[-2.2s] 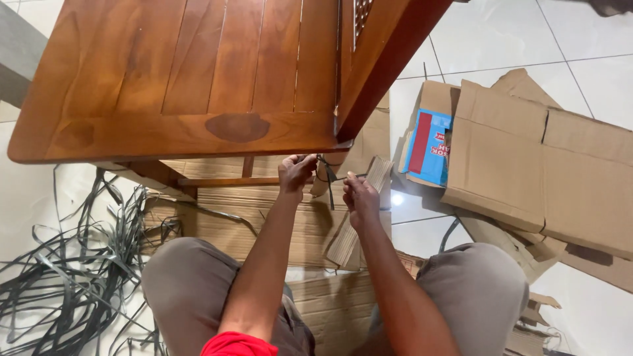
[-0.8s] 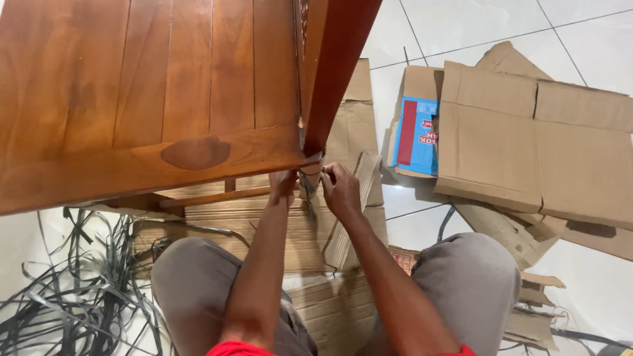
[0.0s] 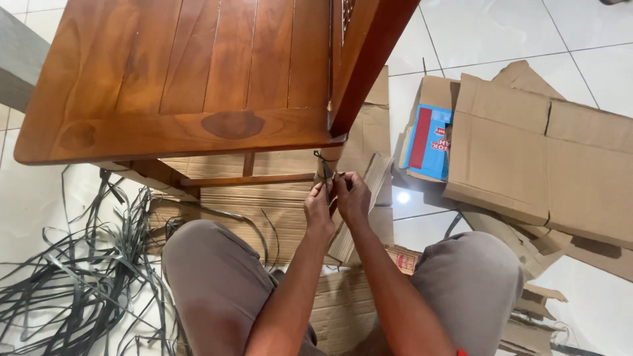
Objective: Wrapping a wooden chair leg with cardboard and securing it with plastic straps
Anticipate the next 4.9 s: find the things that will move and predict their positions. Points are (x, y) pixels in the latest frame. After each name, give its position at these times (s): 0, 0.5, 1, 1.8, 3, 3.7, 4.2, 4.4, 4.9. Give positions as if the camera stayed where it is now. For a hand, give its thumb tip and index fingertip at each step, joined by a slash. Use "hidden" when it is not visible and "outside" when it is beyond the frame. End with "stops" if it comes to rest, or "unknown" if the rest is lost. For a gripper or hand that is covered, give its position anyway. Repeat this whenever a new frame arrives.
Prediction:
right hand: (337, 177)/(338, 182) (334, 191)/(334, 194) (335, 193)/(333, 196) (328, 190)/(329, 192) (337, 195)/(327, 184) (336, 187)/(332, 184) (333, 185)/(333, 185) (338, 184)/(336, 182) (333, 189)/(334, 185)

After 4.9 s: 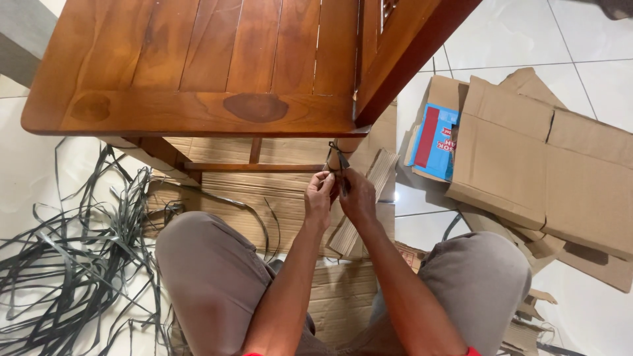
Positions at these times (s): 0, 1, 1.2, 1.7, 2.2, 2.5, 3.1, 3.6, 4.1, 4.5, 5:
left hand: (332, 174)/(330, 172) (330, 183)/(331, 182) (330, 184)/(331, 182) (332, 185)/(333, 182) (334, 180)/(342, 181) (335, 181)/(339, 186) (335, 185)/(342, 185) (339, 184)/(343, 187) (337, 187)/(343, 187) (342, 184)/(347, 187) (343, 184)/(347, 181)
right hand: (339, 183)/(340, 179) (344, 184)/(343, 180) (344, 176)/(347, 177) (347, 167)/(351, 169) (346, 172)/(350, 179) (346, 176)/(351, 185) (351, 166)/(358, 175) (349, 163)/(352, 177) (347, 173)/(345, 181) (347, 182)/(346, 187) (354, 173)/(354, 173)

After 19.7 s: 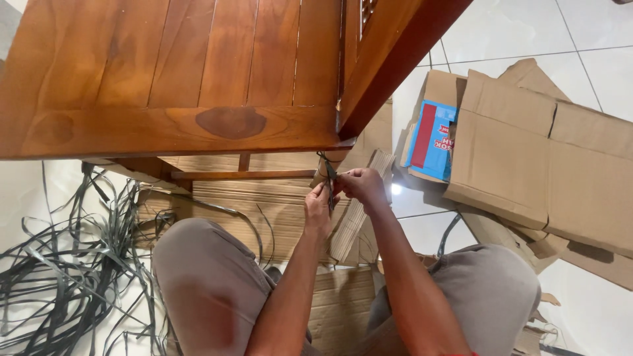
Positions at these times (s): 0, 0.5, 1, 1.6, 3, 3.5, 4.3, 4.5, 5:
right hand: (338, 180)/(342, 184) (339, 180)/(341, 184) (338, 177)/(340, 182) (343, 168)/(345, 176) (341, 175)/(342, 180) (340, 178)/(341, 182) (335, 172)/(338, 170) (336, 170)/(338, 171) (337, 166)/(339, 171)

